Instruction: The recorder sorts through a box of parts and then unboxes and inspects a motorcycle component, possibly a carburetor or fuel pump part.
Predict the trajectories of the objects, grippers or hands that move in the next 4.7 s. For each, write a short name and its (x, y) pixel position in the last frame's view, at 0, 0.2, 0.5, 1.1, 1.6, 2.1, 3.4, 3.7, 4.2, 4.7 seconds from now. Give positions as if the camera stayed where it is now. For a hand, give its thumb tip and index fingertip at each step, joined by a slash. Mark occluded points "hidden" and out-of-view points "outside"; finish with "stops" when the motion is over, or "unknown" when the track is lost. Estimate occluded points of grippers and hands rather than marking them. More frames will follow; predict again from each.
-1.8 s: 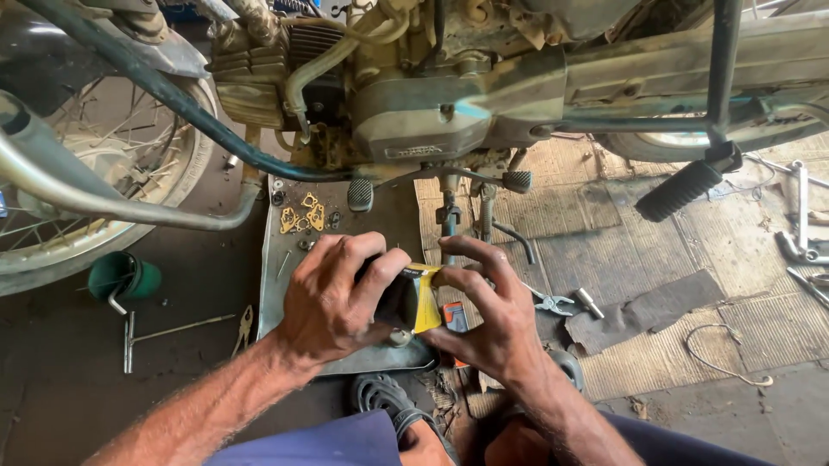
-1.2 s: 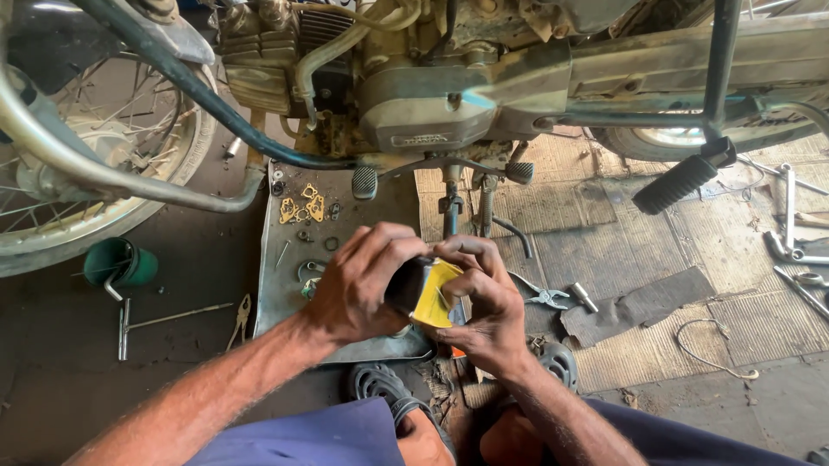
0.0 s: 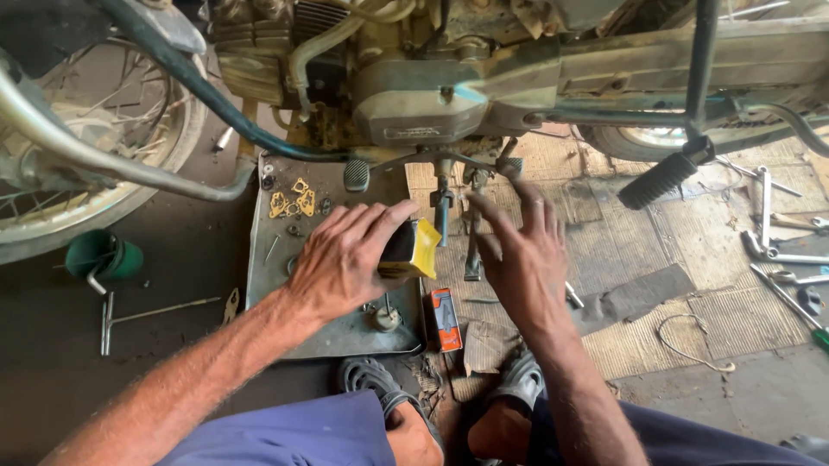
yellow and black cardboard box: (407, 250) (413, 259) (412, 261) (411, 264) (386, 297) (383, 308) (396, 239) (380, 204) (382, 254) hidden
black ribbed rubber footpeg: hidden hidden hidden hidden hidden hidden hidden (435, 248) (492, 221) (470, 241)
clear plastic wrapper: hidden hidden hidden hidden hidden hidden hidden (442, 248) (495, 219) (475, 239)
left hand: (415, 284)/(409, 200) (418, 298)/(419, 204) (419, 308)/(418, 210) (415, 306)/(417, 215) (408, 340)/(399, 228) (398, 356)/(412, 255) (426, 274)/(400, 187) (396, 226)/(367, 162) (395, 228)/(368, 214) (425, 254)/(420, 235)
right hand: (478, 236)/(485, 215) (472, 239)/(475, 225) (469, 243)/(476, 239) (496, 231)/(490, 216) (431, 299)/(413, 263) (431, 328)/(406, 272) (449, 244)/(415, 249) (475, 232)/(429, 236) (530, 214)/(495, 207) (527, 214)/(489, 216)

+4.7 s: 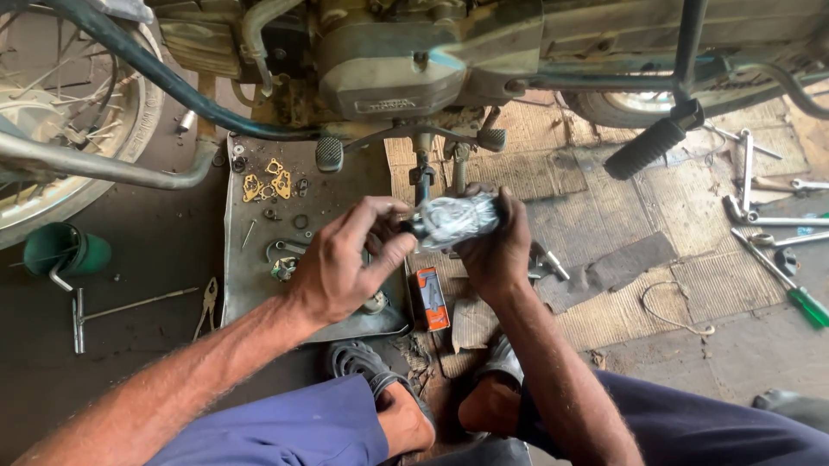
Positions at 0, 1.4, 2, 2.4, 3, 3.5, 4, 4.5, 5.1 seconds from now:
black ribbed rubber footpeg: (451, 221) (451, 243) (424, 226) (405, 240) (390, 266) (387, 267) (384, 269) (393, 260) (392, 260)
clear plastic wrapper: (456, 220) (470, 228) (571, 179) (556, 140) hidden hidden hidden hidden hidden
left hand: (402, 238)/(397, 218) (427, 276)/(402, 265) (377, 237)/(368, 261) (377, 231)/(375, 227) (370, 230)/(373, 215) (365, 225)/(367, 215) (367, 231)/(373, 221) (399, 276)/(389, 212) (392, 288)/(389, 212)
right hand: (510, 190)/(470, 194) (506, 198)/(504, 189) (519, 184)/(513, 167) (428, 259)/(407, 241) (382, 287)/(374, 248) (393, 257)/(373, 242) (386, 260)/(375, 247) (397, 252)/(388, 237) (394, 255)/(385, 240)

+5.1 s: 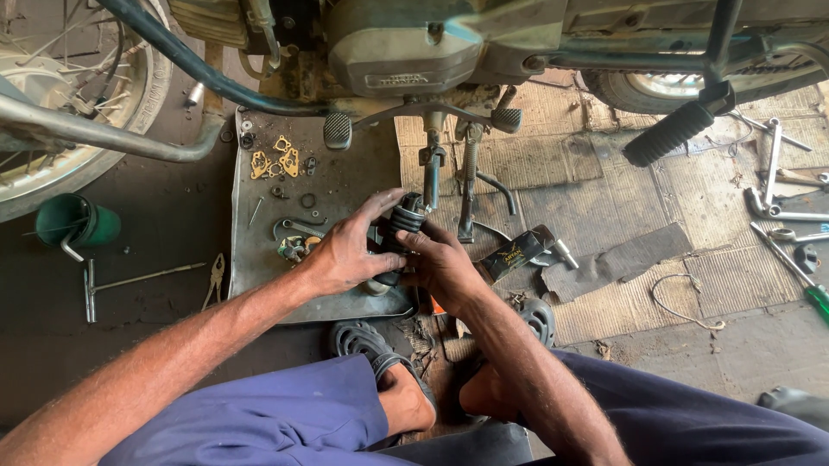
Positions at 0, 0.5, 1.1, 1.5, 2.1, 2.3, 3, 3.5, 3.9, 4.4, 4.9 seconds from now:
black ribbed rubber footpeg: (400, 238) (400, 239) (399, 238) (405, 238) (407, 238) (405, 238) (409, 240) (431, 225) (424, 226) (405, 260) (397, 281)
left hand: (400, 266)/(399, 189) (401, 268)/(400, 190) (400, 264)/(390, 191) (399, 256)/(387, 188) (397, 249)/(388, 189) (395, 249)/(388, 188) (396, 257)/(389, 189) (395, 259)/(394, 232) (398, 272)/(391, 242) (409, 306)/(405, 274) (401, 312)/(386, 306)
right hand: (403, 232)/(394, 218) (404, 234)/(393, 219) (404, 232)/(392, 221) (411, 225)/(393, 227) (420, 216)/(390, 219) (425, 212)/(393, 215) (412, 228)/(406, 220) (483, 181)/(449, 185) (490, 177)/(448, 181) (443, 214)/(417, 219) (462, 194)/(445, 187)

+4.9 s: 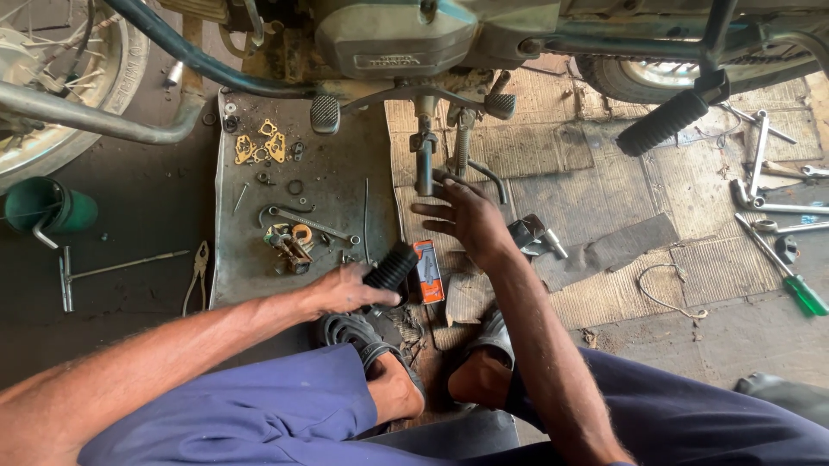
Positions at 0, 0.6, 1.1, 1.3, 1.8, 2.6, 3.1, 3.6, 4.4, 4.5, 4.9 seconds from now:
black ribbed rubber footpeg: (389, 271) (348, 277) (365, 283) stops
orange and grey cardboard box: (427, 272) (421, 270) (403, 246) (379, 238) (363, 241) (363, 264) (354, 243) (362, 247) (354, 259) (354, 260) (370, 255)
left hand: (392, 301)/(377, 295) (360, 295)/(336, 309) (374, 273)/(355, 241) (384, 275)/(359, 215) (367, 275)/(348, 227) (354, 292)/(346, 251) (355, 272)/(342, 239) (356, 280)/(348, 243) (346, 283)/(341, 242) (342, 284)/(340, 242) (339, 272)/(360, 229)
right hand: (456, 182)/(438, 175) (404, 262)/(433, 228) (404, 261)/(407, 224) (383, 261)/(388, 220) (360, 266)/(375, 217) (369, 286)/(387, 259) (377, 250)/(378, 235) (392, 235)/(390, 237) (377, 242)/(376, 237) (376, 245)/(372, 240) (385, 254)/(380, 240)

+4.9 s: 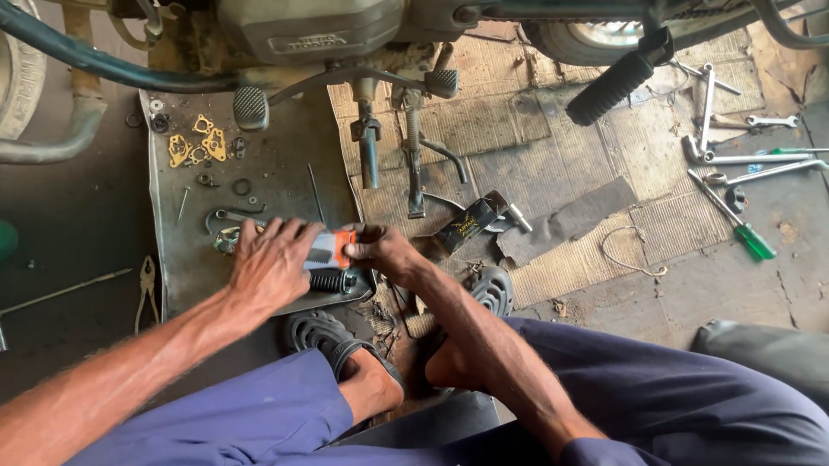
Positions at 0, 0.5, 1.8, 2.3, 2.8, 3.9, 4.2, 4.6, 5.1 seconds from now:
orange and grey cardboard box: (329, 250) (363, 244) (367, 310) stops
black part in plastic wrap: hidden hidden (311, 236) (310, 234) (344, 227) (344, 247) (344, 250) (347, 251) (329, 208)
left hand: (297, 272)/(314, 224) (329, 269)/(347, 217) (281, 222)/(297, 223) (277, 218)/(291, 219) (308, 224)/(315, 212) (323, 257)/(308, 241) (325, 261)/(307, 250) (342, 267)/(318, 255) (298, 208)/(280, 228)
right hand: (347, 247)/(340, 232) (383, 202)/(350, 219) (356, 214)/(312, 221) (352, 207)/(313, 215) (367, 206)/(351, 207) (360, 219)/(343, 221) (357, 221)/(341, 225) (363, 217)/(341, 223) (371, 196)/(346, 205)

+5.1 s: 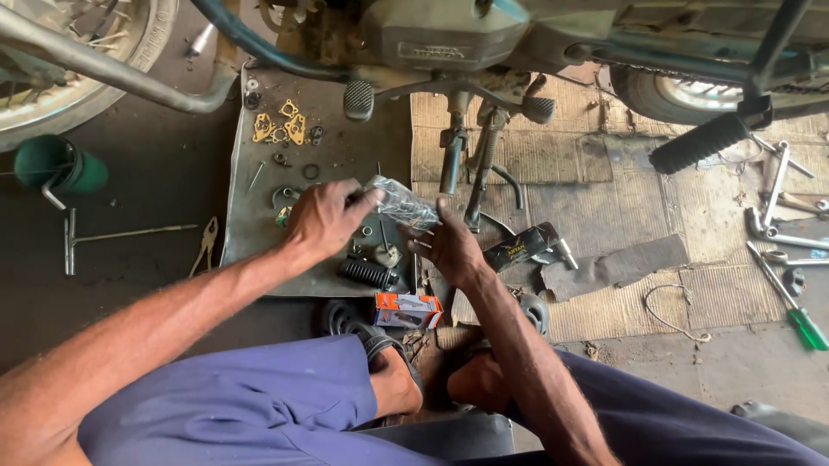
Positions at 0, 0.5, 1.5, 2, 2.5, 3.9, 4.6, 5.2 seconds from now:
black part in plastic wrap: (403, 205) (401, 209) (423, 222) (442, 239) (434, 230) (404, 231) (404, 243) (403, 241)
left hand: (380, 198)/(356, 213) (372, 196)/(360, 210) (389, 244)/(376, 237) (397, 248)/(397, 232) (402, 243)/(408, 231) (375, 251)/(368, 229) (386, 261)/(376, 245) (390, 255)/(379, 241)
right hand: (443, 202)/(415, 206) (444, 205)/(430, 206) (467, 202)/(448, 202) (453, 209)/(440, 216) (465, 213)/(445, 213) (448, 219)/(434, 221) (435, 225)/(428, 234) (437, 223)/(412, 229)

